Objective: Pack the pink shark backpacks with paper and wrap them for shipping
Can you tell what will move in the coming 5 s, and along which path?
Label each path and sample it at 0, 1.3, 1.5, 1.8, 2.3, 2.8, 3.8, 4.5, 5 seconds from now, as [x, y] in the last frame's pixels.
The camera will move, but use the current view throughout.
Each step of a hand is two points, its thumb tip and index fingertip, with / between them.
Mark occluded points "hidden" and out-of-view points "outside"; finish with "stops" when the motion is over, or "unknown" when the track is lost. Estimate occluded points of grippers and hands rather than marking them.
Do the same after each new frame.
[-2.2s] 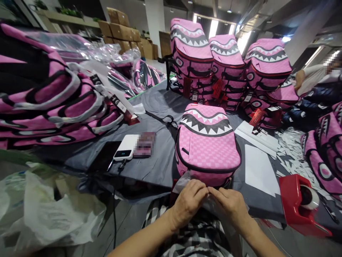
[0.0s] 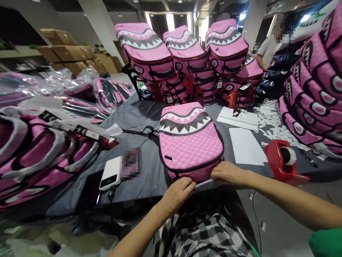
pink shark backpack: [190, 141] [190, 134] [188, 134] [190, 137] [191, 142] stops
thin white paper sheet: [203, 186] [200, 167] [196, 171] [200, 176] [206, 183] [211, 178] [208, 185] [204, 188] [201, 189]
left hand: [195, 187]/[195, 186] [183, 168]/[190, 168] [181, 170]/[189, 163] [191, 184]/[192, 180] [197, 185]/[197, 188] [204, 181]/[204, 176] [199, 189]/[203, 193] [193, 194]/[193, 196] [195, 202]/[201, 198]
right hand: [213, 179]/[212, 180] [216, 158]/[214, 167] [210, 168]/[209, 172] [212, 167]/[208, 171] [213, 173]/[211, 174] [217, 169]/[211, 174] [216, 177]/[214, 178] [215, 173]/[214, 177] [219, 181]/[215, 183]

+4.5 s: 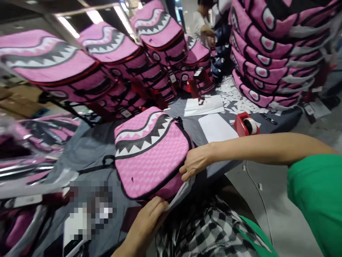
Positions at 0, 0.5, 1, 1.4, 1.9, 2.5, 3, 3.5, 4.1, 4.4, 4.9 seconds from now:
thin white paper sheet: [181, 194] [179, 196] [190, 183] [192, 180] [190, 183] [189, 179] [187, 186] [191, 178] [196, 171] stops
left hand: [168, 208]/[171, 209] [174, 215]/[180, 207] [189, 184]/[190, 197] [192, 185]/[191, 193] [193, 187]/[191, 194] [191, 185]/[190, 199] [180, 195]/[184, 192] [189, 165]/[196, 185] [194, 181]/[196, 187] [193, 184]/[195, 180] [194, 185]/[195, 179]
right hand: [188, 173]/[189, 177] [196, 178]/[193, 181] [190, 171]/[191, 168] [196, 164]/[194, 166] [188, 167]/[196, 172] [196, 159]/[197, 168] [189, 188]/[190, 182] [189, 180]/[193, 177] [245, 153]/[242, 150] [261, 132]/[262, 139] [243, 155]/[247, 162]

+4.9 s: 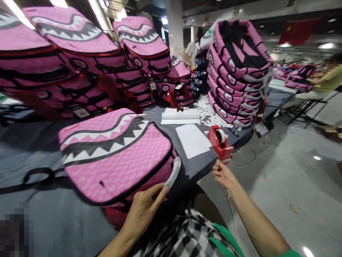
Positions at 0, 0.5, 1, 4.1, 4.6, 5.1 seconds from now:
pink shark backpack: [118, 158] [127, 157] [128, 156] [133, 133] [132, 165] [121, 169]
thin white paper sheet: [172, 176] [172, 181] [172, 178] hidden [115, 241] [115, 241]
left hand: [171, 191]/[172, 187] [177, 195]/[173, 189] [169, 189]/[172, 182] [105, 195]/[127, 170] [82, 232]/[100, 216] unknown
right hand: [216, 159]/[220, 166] [173, 190]/[174, 195] [165, 190]/[165, 191] unknown

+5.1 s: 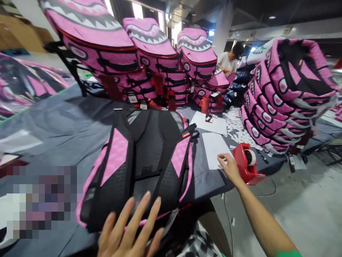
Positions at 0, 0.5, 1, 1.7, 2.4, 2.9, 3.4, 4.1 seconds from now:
pink shark backpack: [154, 162] [144, 163] stops
thin white paper sheet: [216, 150] [219, 151] [232, 190] [214, 203] [216, 216] [210, 230] [225, 237] [208, 205]
right hand: [217, 160]/[217, 161] [217, 156]/[218, 158] [223, 182]/[223, 183] [213, 201]/[218, 207] [210, 190]/[216, 195] [183, 208]/[186, 206] [217, 213]/[219, 217] [181, 193]/[185, 193]

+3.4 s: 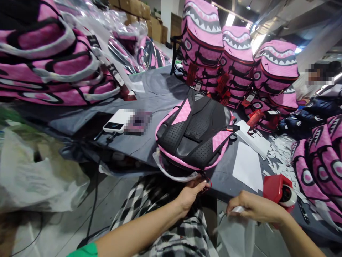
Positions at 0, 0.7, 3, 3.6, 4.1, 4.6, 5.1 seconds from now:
thin white paper sheet: [236, 232] [226, 198] [216, 200] [206, 182] [214, 186] [194, 193] [192, 187]
left hand: [208, 181]/[208, 181] [209, 194]/[209, 205] [190, 182]/[189, 181] [194, 181]/[189, 176] [195, 186]/[192, 181] [197, 184]/[195, 180] [195, 186]/[194, 184]
right hand: [229, 213]/[228, 219] [204, 174]/[205, 178] [192, 186]/[190, 181] [195, 191]/[192, 186] [195, 180]/[193, 182] [195, 188]/[192, 181] [196, 183]/[193, 182]

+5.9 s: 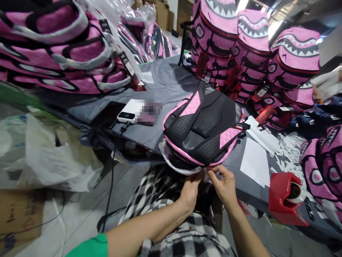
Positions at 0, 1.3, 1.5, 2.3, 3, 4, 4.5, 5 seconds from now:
pink shark backpack: [203, 127] [203, 127] [203, 127] [203, 127] [203, 127] [203, 127] [203, 127] [215, 150]
thin white paper sheet: [207, 176] [215, 189] [218, 190] [213, 189] [210, 185] [207, 185] [213, 185] hidden
left hand: [206, 172]/[205, 168] [212, 175]/[210, 178] [213, 178]/[208, 180] [213, 179]/[205, 178] [212, 178]/[209, 173] [209, 173]/[204, 172] [210, 176]/[206, 171] [173, 127]/[167, 125]
right hand: [210, 171]/[209, 175] [225, 174]/[222, 170] [287, 195]/[284, 199] [308, 226]/[302, 237] [210, 171]/[211, 175] [210, 175]/[209, 174] [209, 173]/[207, 176] [244, 184]/[245, 180]

